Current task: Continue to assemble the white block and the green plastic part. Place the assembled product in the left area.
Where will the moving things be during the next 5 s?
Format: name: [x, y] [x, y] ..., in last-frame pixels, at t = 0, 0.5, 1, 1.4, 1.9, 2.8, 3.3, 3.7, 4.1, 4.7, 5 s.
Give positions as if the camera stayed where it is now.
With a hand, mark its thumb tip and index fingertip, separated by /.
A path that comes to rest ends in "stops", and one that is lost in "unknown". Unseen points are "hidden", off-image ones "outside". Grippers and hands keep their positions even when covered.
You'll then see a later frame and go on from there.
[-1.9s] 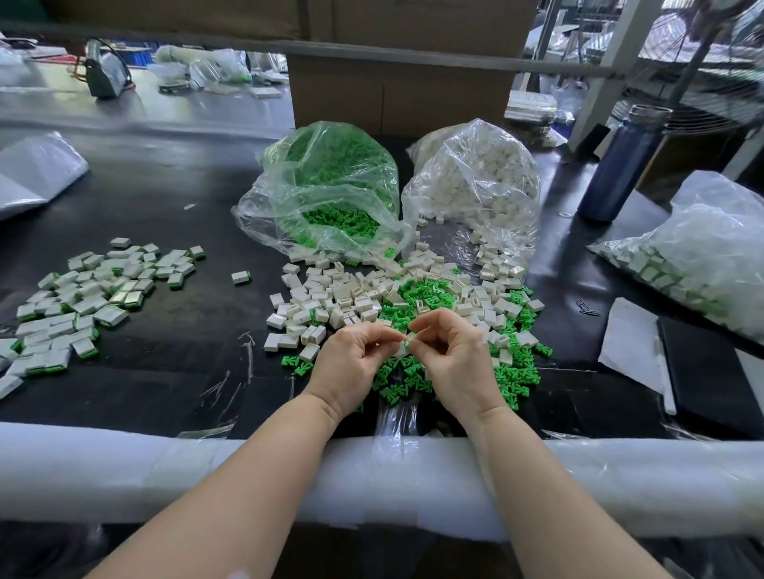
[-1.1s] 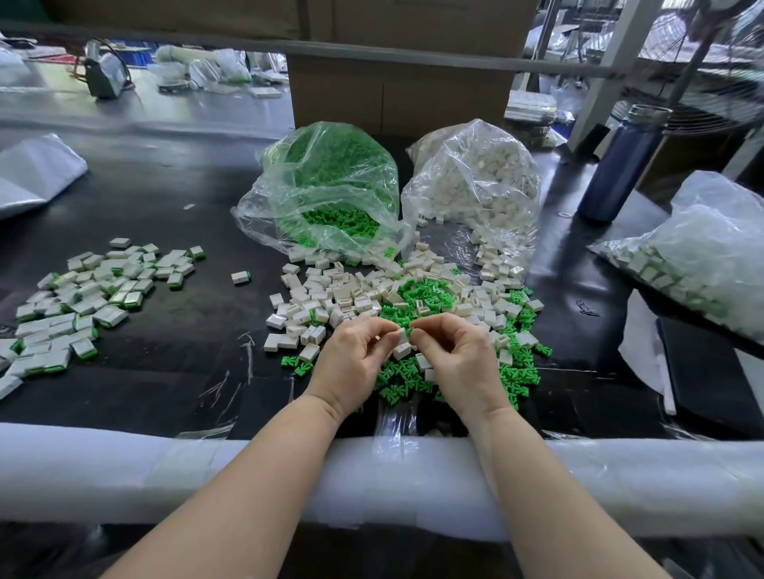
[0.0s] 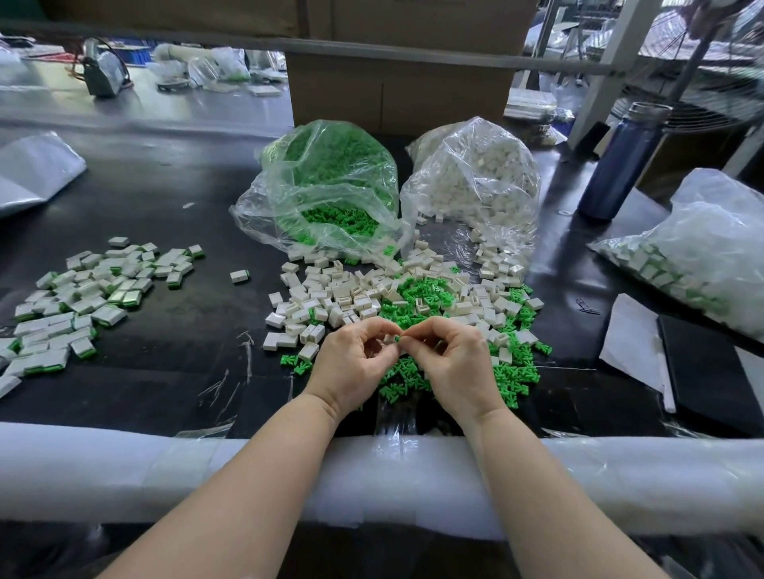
white plastic block: [392, 340] [386, 344] [383, 347] [384, 351] [385, 351] [385, 352] [387, 338] [393, 339] [371, 322] [326, 305] hidden
green plastic part: [400, 338] hidden hidden hidden hidden hidden [400, 334] [402, 337] [383, 316] hidden hidden
left hand: [399, 342]/[405, 337] [409, 343]/[415, 331] [409, 347]/[416, 333] [408, 351]/[413, 342] [409, 350]/[413, 343] [410, 351]/[414, 344] [406, 338]/[403, 331] [407, 340]/[406, 333] [383, 322]/[388, 300] [350, 321]/[333, 299] [394, 336]/[379, 322]
right hand: [399, 338]/[399, 337] [393, 330]/[385, 325] [392, 336]/[385, 332] [395, 341]/[388, 333] [396, 341]/[388, 333] [396, 343]/[390, 337] [402, 328]/[399, 321] [403, 331]/[408, 334] [409, 329]/[414, 332] [424, 324]/[427, 329] [428, 325]/[427, 324]

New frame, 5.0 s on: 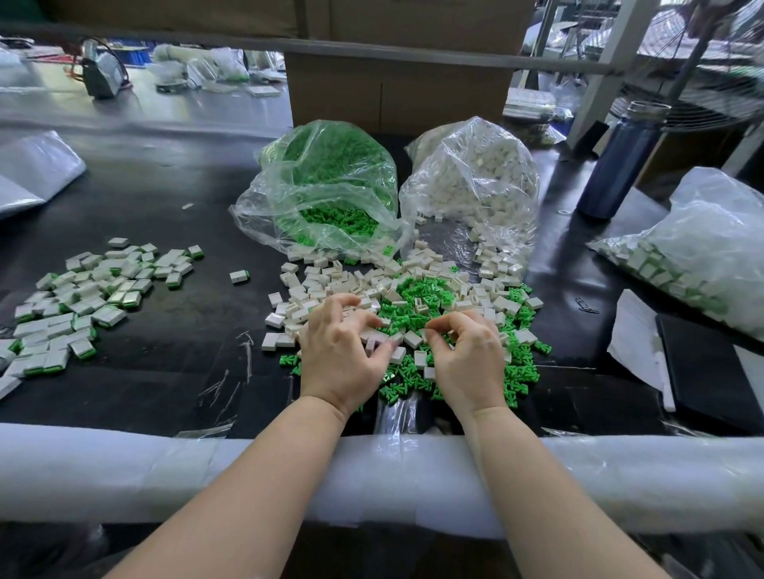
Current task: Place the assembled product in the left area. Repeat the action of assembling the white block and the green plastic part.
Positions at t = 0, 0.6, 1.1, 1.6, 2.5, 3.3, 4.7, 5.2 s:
left hand: [393, 336]/[379, 322] [408, 351]/[406, 343] [397, 332]/[401, 332] [397, 337]/[395, 323] [390, 324]/[399, 322] [403, 335]/[403, 325] [400, 330]/[398, 324] [399, 334]/[400, 335]
right hand: [427, 325]/[426, 324] [424, 328]/[422, 327] [391, 341]/[401, 340] [419, 328]/[423, 327] [409, 331]/[403, 330] [409, 333]/[401, 325] [407, 329]/[407, 329] [403, 331]/[403, 342]

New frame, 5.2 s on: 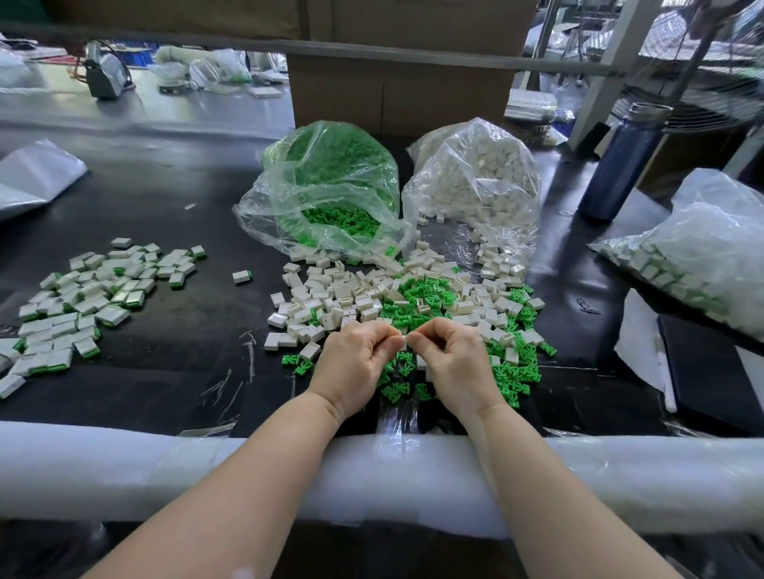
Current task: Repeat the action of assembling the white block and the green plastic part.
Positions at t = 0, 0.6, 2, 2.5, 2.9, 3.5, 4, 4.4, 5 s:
white plastic block: [402, 340] [398, 338] [405, 334] [402, 341] [403, 343] [403, 340] [392, 339] [388, 339] [386, 350]
left hand: [401, 334]/[402, 335] [407, 342]/[400, 328] [403, 331]/[402, 324] [401, 335]/[401, 328] [403, 335]/[403, 329] [406, 336]/[406, 327] [396, 339]/[402, 336] [407, 337]/[414, 321] [406, 346]/[417, 333]
right hand: [405, 331]/[405, 342] [409, 330]/[409, 329] [411, 331]/[408, 326] [406, 332]/[406, 336] [406, 335]/[408, 342] [406, 330]/[408, 335] [402, 336]/[398, 334] [395, 324]/[387, 319] [395, 335]/[390, 328]

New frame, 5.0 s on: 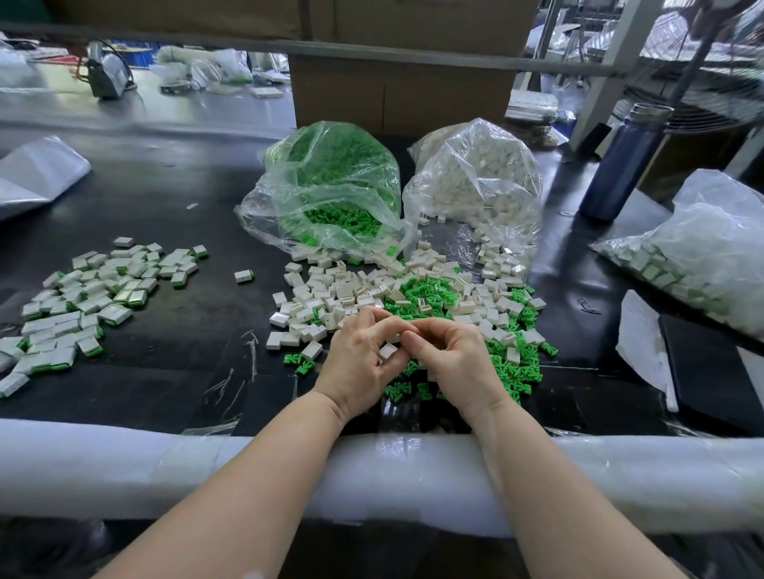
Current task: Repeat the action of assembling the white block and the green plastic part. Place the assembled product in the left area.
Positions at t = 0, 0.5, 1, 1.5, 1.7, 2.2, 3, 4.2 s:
white plastic block: [388, 350] [390, 351] [391, 352] [391, 352] [391, 352] [392, 352] [410, 338] hidden
left hand: [408, 345]/[418, 333] [413, 346]/[418, 334] [414, 347]/[418, 337] [415, 349]/[419, 337] [414, 350]/[418, 337] [413, 348]/[417, 336] [404, 329]/[404, 320] [339, 314]/[339, 291]
right hand: [397, 334]/[392, 327] [398, 336]/[394, 332] [400, 338]/[396, 332] [401, 339]/[398, 335] [401, 339]/[397, 335] [400, 340]/[398, 337] [408, 328]/[406, 318] [418, 328]/[420, 332]

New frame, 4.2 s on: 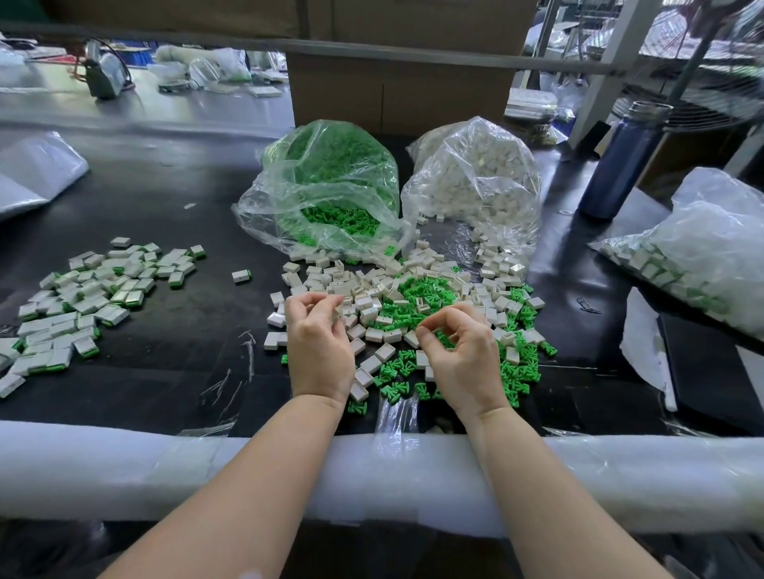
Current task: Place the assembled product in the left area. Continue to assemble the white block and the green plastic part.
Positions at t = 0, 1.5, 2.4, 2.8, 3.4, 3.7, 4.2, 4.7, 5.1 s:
left hand: [337, 314]/[337, 290] [397, 334]/[396, 324] [403, 332]/[407, 317] [394, 330]/[402, 315] [399, 334]/[399, 332] [400, 338]/[402, 336] [396, 341]/[409, 338] stops
right hand: [415, 328]/[418, 332] [400, 341]/[403, 336] [419, 328]/[413, 317] [415, 328]/[413, 322] [412, 332]/[411, 329] [410, 333]/[408, 334] [402, 343]/[408, 338] [400, 348]/[409, 342] [400, 351]/[408, 344]

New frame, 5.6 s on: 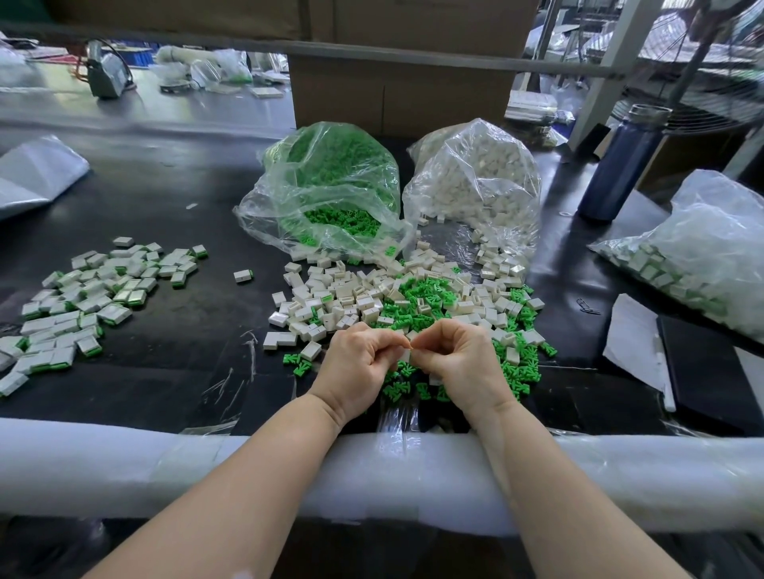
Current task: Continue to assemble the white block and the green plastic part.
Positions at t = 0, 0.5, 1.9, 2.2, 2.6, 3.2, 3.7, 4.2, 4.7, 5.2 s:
white plastic block: [405, 353] [401, 339] [401, 333] [402, 338] [403, 348] [403, 340] [398, 340] [391, 337] [385, 349] [387, 351]
left hand: [400, 344]/[410, 343] [395, 333]/[410, 332] [401, 332]/[401, 325] [402, 335]/[408, 345] [403, 344]/[403, 341] [404, 338]/[404, 335] [407, 343]/[405, 341] [404, 341]/[412, 330] [407, 348]/[419, 336] [408, 350]/[415, 343]
right hand: [404, 355]/[409, 348] [406, 333]/[409, 336] [409, 333]/[409, 330] [410, 330]/[409, 338] [408, 340]/[409, 347] [404, 335]/[406, 344] [404, 341]/[403, 340] [399, 326]/[393, 330] [397, 335]/[386, 333] [397, 335]/[385, 338]

